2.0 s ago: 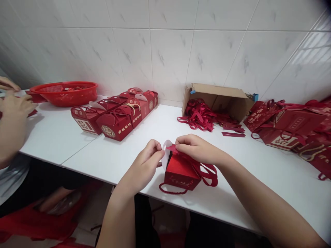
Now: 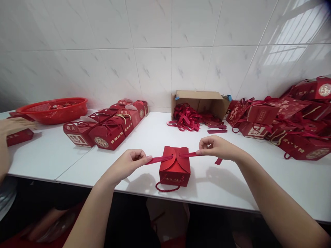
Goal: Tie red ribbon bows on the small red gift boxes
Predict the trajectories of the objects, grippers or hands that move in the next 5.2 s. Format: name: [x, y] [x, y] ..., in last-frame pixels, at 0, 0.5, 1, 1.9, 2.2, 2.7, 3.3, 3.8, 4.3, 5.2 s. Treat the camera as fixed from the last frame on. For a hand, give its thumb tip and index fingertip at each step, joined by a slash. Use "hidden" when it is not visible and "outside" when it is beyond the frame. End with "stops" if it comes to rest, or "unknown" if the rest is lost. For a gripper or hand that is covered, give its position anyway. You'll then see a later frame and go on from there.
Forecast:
red satin ribbon: [176, 156] [176, 154] [176, 152] [178, 151] [178, 152] [179, 153] [179, 119] [178, 125] [177, 156] [177, 157]
left hand: [154, 156]/[144, 163] [160, 175]/[161, 176] [137, 150]/[142, 148] [153, 108]/[151, 105] [167, 99]/[166, 100] [169, 102]/[169, 101] [180, 116]/[181, 114] [172, 115]/[173, 109] [130, 155]/[132, 152] [172, 161]/[163, 160]
right hand: [196, 153]/[203, 154] [193, 172]/[188, 171] [210, 149]/[211, 149] [203, 107]/[199, 106] [197, 99]/[191, 104] [201, 97]/[196, 103] [187, 116]/[180, 115] [190, 122]/[179, 120] [228, 146]/[228, 151] [186, 154]/[193, 163]

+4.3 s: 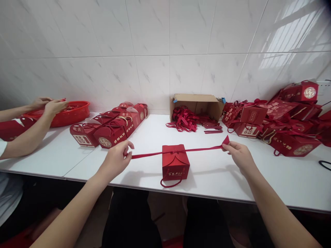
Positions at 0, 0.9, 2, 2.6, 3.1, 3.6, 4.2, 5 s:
red satin ribbon: [175, 152] [174, 153] [183, 144] [174, 149] [166, 147] [174, 145] stops
left hand: [133, 152]/[134, 149] [170, 156]/[162, 157] [174, 144]/[174, 138] [169, 146]/[162, 147] [173, 139]/[168, 148] [176, 148]/[175, 144] [171, 149]/[173, 151] [174, 153]/[174, 152]
right hand: [221, 143]/[221, 148] [183, 150]/[189, 158] [192, 145]/[190, 146] [179, 145]/[178, 149] [175, 147]/[172, 149] [174, 146]/[176, 154] [175, 149]/[173, 147] [175, 148]/[173, 152]

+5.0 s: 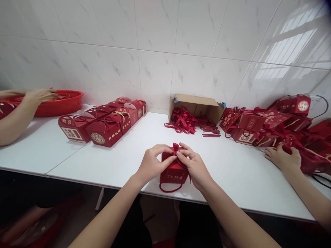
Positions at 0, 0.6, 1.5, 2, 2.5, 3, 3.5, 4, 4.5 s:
small red gift box: [174, 169] [170, 178] [170, 177] [170, 177] [171, 177] [169, 179] [170, 177] stops
red satin ribbon: [175, 150] [177, 161] [172, 164] [169, 161] [170, 164] [174, 165] [173, 163] [175, 164] [176, 164]
left hand: [174, 156]/[174, 154] [172, 160]/[174, 161] [163, 160]/[168, 162] [163, 156]/[167, 157] [175, 159]/[165, 159] [174, 164]/[171, 164] [171, 157]/[160, 161] [174, 163]/[166, 167] [176, 162]/[165, 167]
right hand: [177, 151]/[174, 155] [187, 161]/[183, 155] [184, 160]/[170, 161] [182, 165]/[168, 169] [183, 166]/[171, 171] [184, 158]/[185, 161] [183, 157]/[184, 158] [184, 157]/[190, 157] [184, 156]/[189, 153]

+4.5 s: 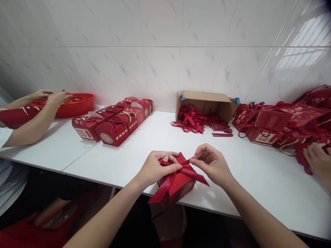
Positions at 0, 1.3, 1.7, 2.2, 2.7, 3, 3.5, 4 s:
small red gift box: [177, 181] [178, 182] [179, 183] [177, 185] [212, 164] [270, 142] stops
red satin ribbon: [182, 167] [184, 168] [184, 171] [182, 172] [211, 150] [273, 133] stops
small red gift box: [113, 131] [113, 131] [113, 131] [113, 131] [113, 131] [113, 131] [119, 136] [142, 151]
left hand: [182, 166]/[170, 171] [182, 166]/[173, 167] [182, 170]/[171, 171] [180, 165]/[170, 160] [155, 148]/[156, 146] [123, 134]/[104, 123] [122, 142]/[110, 132] [136, 159]/[131, 141]
right hand: [191, 160]/[197, 156] [196, 160]/[194, 159] [196, 160]/[197, 165] [206, 171]/[195, 157] [214, 172]/[228, 141] [247, 154]/[282, 145] [203, 147]/[204, 138] [199, 128]/[200, 128]

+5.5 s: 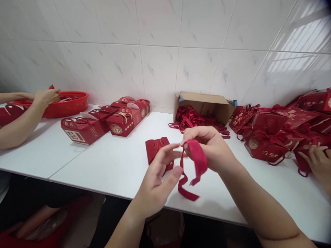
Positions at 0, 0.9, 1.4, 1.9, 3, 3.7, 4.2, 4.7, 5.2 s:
small red gift box: [158, 152] [158, 152] [158, 152] [165, 157] [171, 164] [170, 164] [169, 164] [170, 164] [172, 166]
red satin ribbon: [192, 162] [207, 156] [208, 171] [210, 174] [211, 185] [189, 170] [206, 135] [190, 165] [185, 164]
left hand: [178, 166]/[178, 147] [194, 200]/[185, 215] [191, 185]/[191, 186] [165, 153]/[166, 146] [169, 154]/[171, 154] [163, 151]/[163, 148] [161, 151]/[160, 149] [156, 148]/[156, 146] [159, 149]/[159, 147]
right hand: [185, 144]/[186, 144] [227, 95]/[217, 99] [216, 99]/[215, 108] [177, 136]/[185, 145] [172, 149]/[183, 158] [174, 137]/[174, 140] [279, 86]/[277, 88] [199, 120]/[199, 122] [167, 148]/[166, 152]

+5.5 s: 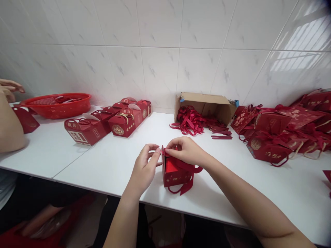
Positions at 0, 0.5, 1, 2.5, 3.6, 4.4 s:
red satin ribbon: [190, 168] [189, 168] [164, 153] [179, 153] [178, 155] [176, 157]
left hand: [161, 148]/[162, 150] [163, 151]/[163, 152] [116, 149]/[112, 149] [155, 151]/[138, 160] [149, 168]/[148, 154] [122, 137]/[119, 136]
right hand: [167, 151]/[166, 155] [171, 152]/[170, 156] [179, 142]/[176, 143] [208, 148]/[220, 154] [201, 164]/[198, 156] [230, 137]/[225, 138]

